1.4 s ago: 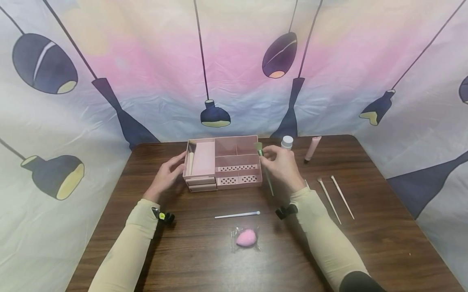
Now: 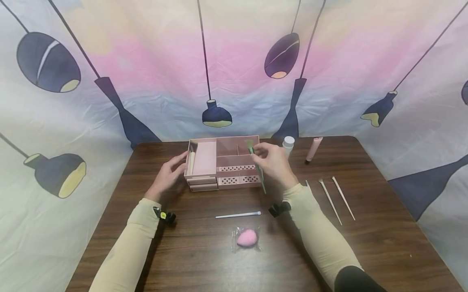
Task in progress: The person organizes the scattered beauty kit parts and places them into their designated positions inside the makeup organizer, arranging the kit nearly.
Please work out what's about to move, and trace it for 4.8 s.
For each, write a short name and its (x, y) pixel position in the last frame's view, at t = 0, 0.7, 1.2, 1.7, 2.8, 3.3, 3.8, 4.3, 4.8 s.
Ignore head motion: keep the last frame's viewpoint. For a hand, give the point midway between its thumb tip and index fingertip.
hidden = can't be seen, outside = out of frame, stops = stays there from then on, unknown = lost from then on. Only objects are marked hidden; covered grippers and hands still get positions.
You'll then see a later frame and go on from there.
green makeup brush: (257, 167) (251, 167) (245, 167) (241, 167) (232, 167) (229, 167) (227, 165) (222, 163) (220, 162)
right hand: (246, 152) (240, 152) (235, 153) (230, 154) (219, 154) (217, 152) (215, 150) (211, 148) (209, 146)

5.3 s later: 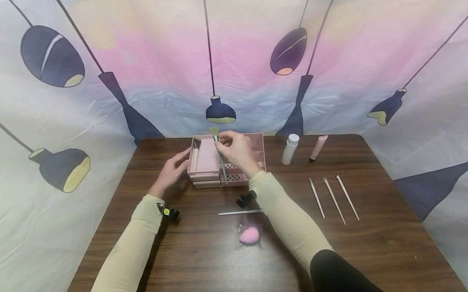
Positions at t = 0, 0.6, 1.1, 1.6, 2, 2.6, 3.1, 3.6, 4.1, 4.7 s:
green makeup brush: (221, 157) (219, 154) (217, 152) (215, 151) (214, 151) (210, 151) (207, 150) (206, 149) stops
right hand: (210, 140) (208, 138) (207, 136) (205, 135) (204, 135) (201, 135) (199, 134) (198, 132) stops

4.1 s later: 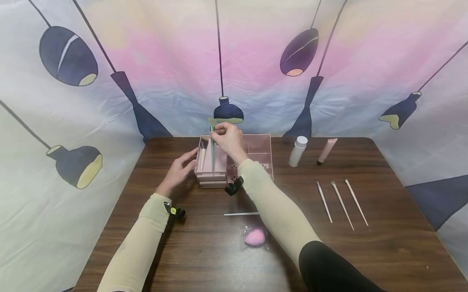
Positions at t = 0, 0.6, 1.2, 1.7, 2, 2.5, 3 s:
green makeup brush: (213, 147) (211, 146) (209, 147) (207, 148) (206, 149) (208, 155) (209, 155)

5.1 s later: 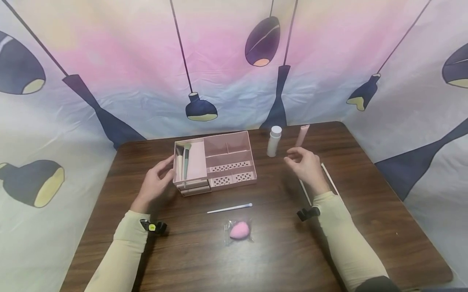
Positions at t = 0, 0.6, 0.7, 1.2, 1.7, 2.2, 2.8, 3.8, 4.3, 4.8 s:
right hand: (281, 155) (296, 155) (300, 156) (311, 157) (313, 160) (317, 162) (315, 167) (321, 173) (322, 174) (320, 168)

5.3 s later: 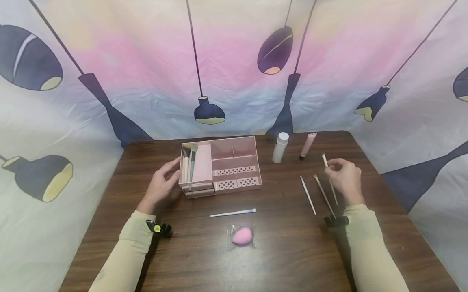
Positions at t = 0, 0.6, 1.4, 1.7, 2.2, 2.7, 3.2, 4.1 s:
thin white makeup brush: (331, 180) (322, 170) (297, 161) (289, 157) (271, 151) (256, 148) (242, 147) (219, 150)
right hand: (324, 166) (316, 157) (290, 147) (281, 144) (262, 137) (247, 135) (233, 133) (208, 136)

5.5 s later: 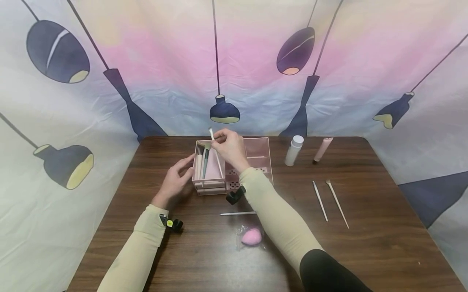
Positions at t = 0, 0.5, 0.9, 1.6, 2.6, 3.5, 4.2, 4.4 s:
thin white makeup brush: (216, 152) (214, 154) (213, 155) (210, 157) (209, 163) stops
right hand: (207, 140) (206, 141) (205, 142) (204, 145) (203, 145) (210, 145) (224, 145) (229, 144)

